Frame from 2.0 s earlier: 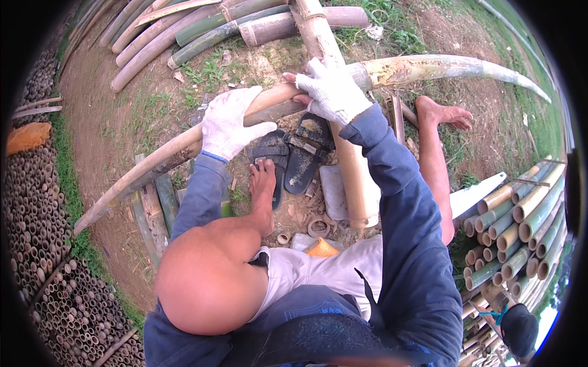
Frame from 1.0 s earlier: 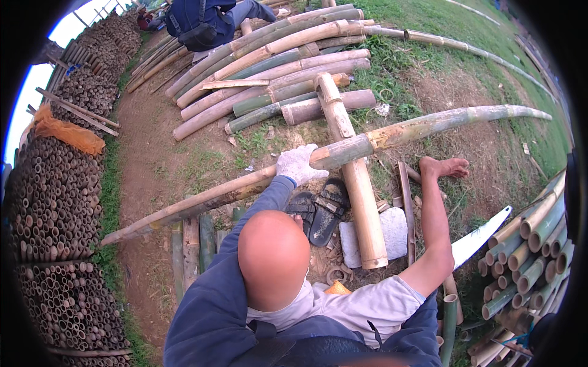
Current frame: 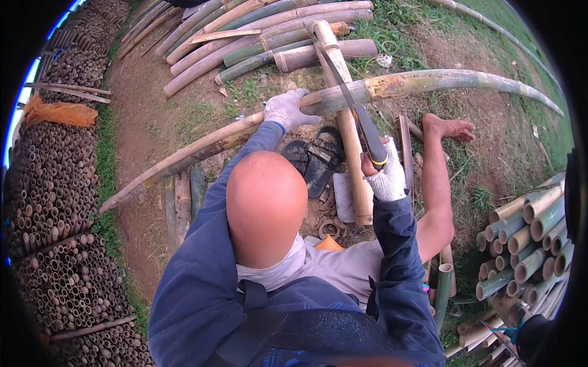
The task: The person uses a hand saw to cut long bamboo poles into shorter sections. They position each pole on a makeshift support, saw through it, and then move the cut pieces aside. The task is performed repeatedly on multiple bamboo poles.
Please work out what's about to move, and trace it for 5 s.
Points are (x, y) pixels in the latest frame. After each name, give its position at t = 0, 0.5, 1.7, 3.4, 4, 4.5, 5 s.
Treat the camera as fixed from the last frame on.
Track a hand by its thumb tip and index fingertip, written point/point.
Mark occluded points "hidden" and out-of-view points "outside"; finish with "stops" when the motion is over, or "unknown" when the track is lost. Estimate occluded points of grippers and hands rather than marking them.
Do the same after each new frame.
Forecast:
hand saw with yellow and black handle: (354, 108) (336, 122) (349, 116) (313, 89) (311, 87) (311, 90) (333, 132)
split bamboo measuring strip: (195, 148) (194, 148) (203, 141) (186, 139) stops
left hand: (318, 121)/(306, 96) (318, 121)/(303, 95) (306, 100)/(299, 95) (300, 127)/(294, 102) stops
right hand: (364, 155)/(372, 136) (345, 178)/(352, 155) (334, 153)/(339, 135) (329, 129)/(334, 110) (329, 126)/(336, 106) (332, 138)/(339, 116) (350, 199)/(356, 177)

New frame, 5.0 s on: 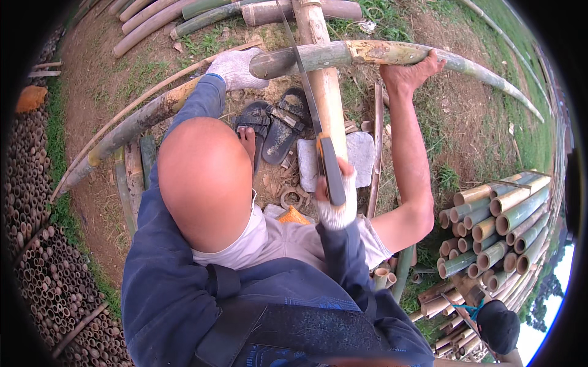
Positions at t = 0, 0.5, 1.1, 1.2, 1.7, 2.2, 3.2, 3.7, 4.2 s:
hand saw with yellow and black handle: (312, 106) (320, 155) (321, 157) (312, 105) (325, 160) (324, 127) (300, 46) (305, 77) (320, 133)
right hand: (321, 176)/(329, 153) (331, 225)/(343, 206) (332, 226)/(344, 210) (323, 171)/(335, 148) (329, 229)/(338, 210) (341, 188)/(350, 167) (310, 103)/(315, 81) (314, 131)/(325, 111) (325, 194)/(335, 175)

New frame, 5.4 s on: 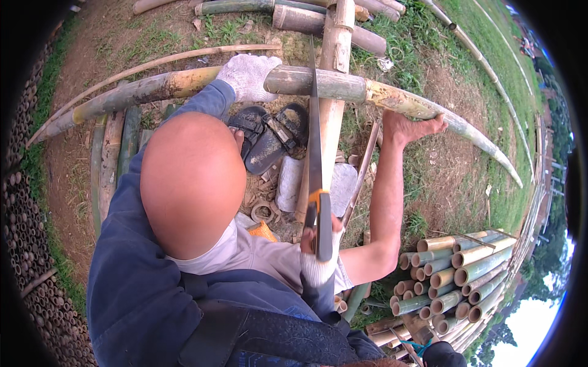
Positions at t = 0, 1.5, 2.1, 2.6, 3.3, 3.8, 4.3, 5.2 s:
hand saw with yellow and black handle: (315, 151) (310, 98) (303, 108) (301, 96) (305, 98) (304, 83) (305, 102) (306, 151)
long green bamboo pole: (366, 90) (373, 93) (382, 96) (381, 95) (378, 89) (374, 85) (368, 88) (370, 83)
left hand: (273, 92)/(276, 67) (273, 92)/(276, 61) (271, 93)/(276, 64) (269, 88)/(273, 61) (294, 92)/(298, 74) (297, 95)/(295, 75) (298, 101)/(295, 82) (296, 84)/(298, 82)
right hand: (310, 216)/(323, 202) (300, 157)/(315, 139) (292, 176)/(308, 154) (289, 155)/(309, 134) (293, 169)/(310, 146) (291, 135)/(311, 116) (295, 147)/(315, 128) (315, 214)/(306, 208)

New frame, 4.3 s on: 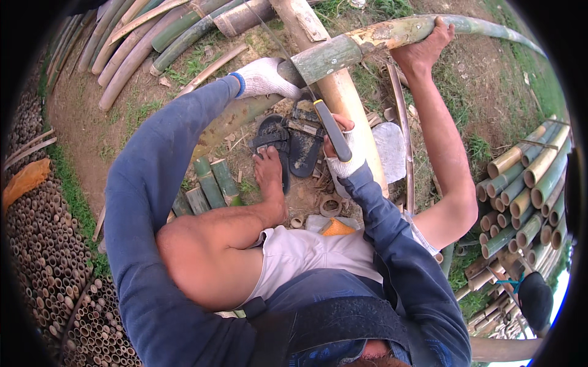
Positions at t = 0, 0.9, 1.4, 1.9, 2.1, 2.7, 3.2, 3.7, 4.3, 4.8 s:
hand saw with yellow and black handle: (308, 90) (337, 140) (336, 138) (300, 90) (302, 99) (280, 102) stops
long green bamboo pole: (355, 46) (353, 40) (361, 41) (365, 45) (421, 52) stops
mottled green and yellow bamboo section: hidden hidden hidden hidden (207, 122) (166, 211) (177, 213) (189, 208) (231, 283) (236, 287)
left hand: (299, 96)/(286, 75) (286, 81)/(288, 74) (278, 78)/(282, 72) (274, 76)/(278, 71) (272, 76)/(276, 72) (311, 145)/(300, 103) (156, 205)/(162, 207) (167, 202)/(171, 191) (220, 283)/(224, 272) (230, 288)/(235, 279)
right hand: (324, 140)/(331, 113) (374, 197)/(363, 196) (351, 208)/(350, 187) (314, 150)/(318, 125) (311, 163)/(316, 139) (313, 112)/(304, 96) (390, 25)/(413, 22) (394, 27)/(415, 26) (211, 135)/(222, 124) (206, 151)/(204, 141)

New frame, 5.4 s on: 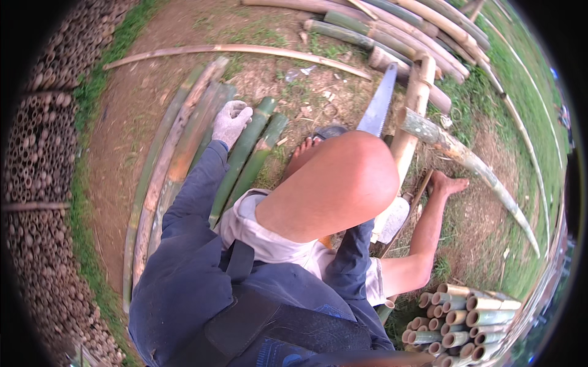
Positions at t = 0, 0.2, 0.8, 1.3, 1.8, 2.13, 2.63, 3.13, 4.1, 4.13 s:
split bamboo measuring strip: (237, 48) (237, 48) (269, 45) (403, 162) (398, 179) (387, 177) (372, 176) (344, 171) (409, 131) (418, 135)
long green bamboo pole: (478, 167) (478, 167) (478, 167) (478, 167) (477, 168) (451, 156) (414, 134) (402, 125) stops
left hand: (249, 110)/(244, 106) (301, 90)/(298, 76) (280, 48)/(283, 42) (387, 161)/(390, 148) (408, 140)/(417, 117) (360, 118)/(370, 100) (236, 81)/(239, 48) (304, 151)/(299, 137) (353, 126)/(365, 108) (352, 124)/(367, 107)
right hand: (364, 178)/(369, 173) (366, 183)/(370, 177) (360, 176)/(365, 167) (324, 133)/(331, 120) (402, 172)/(398, 169) (413, 190)/(413, 189) (421, 205)/(424, 206) (462, 237)/(453, 237) (462, 170)/(462, 168) (462, 168)/(465, 169)

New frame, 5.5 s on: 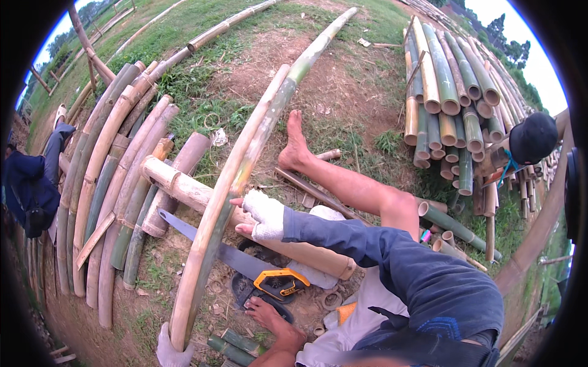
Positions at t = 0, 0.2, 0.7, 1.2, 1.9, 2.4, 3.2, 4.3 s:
split bamboo measuring strip: (216, 204) (210, 226) (226, 230) (219, 256) (181, 287) (213, 245) (192, 288) (182, 303)
long green bamboo pole: (253, 156) (242, 179) (251, 169) (224, 223) (216, 253) (248, 189) (247, 195) (268, 156)
left hand: (192, 347)/(165, 325) (185, 363)/(158, 353) (182, 350)/(155, 341) (184, 339)/(172, 323) (164, 330)/(158, 318) (211, 300)/(182, 273) (184, 345)/(163, 335) (235, 250)/(205, 230)
right hand: (238, 233)/(231, 205) (229, 254)/(200, 228) (228, 256)/(211, 243) (241, 236)/(224, 232) (223, 223)/(202, 228) (228, 237)/(209, 233) (218, 280)/(193, 272) (289, 299)/(275, 290)

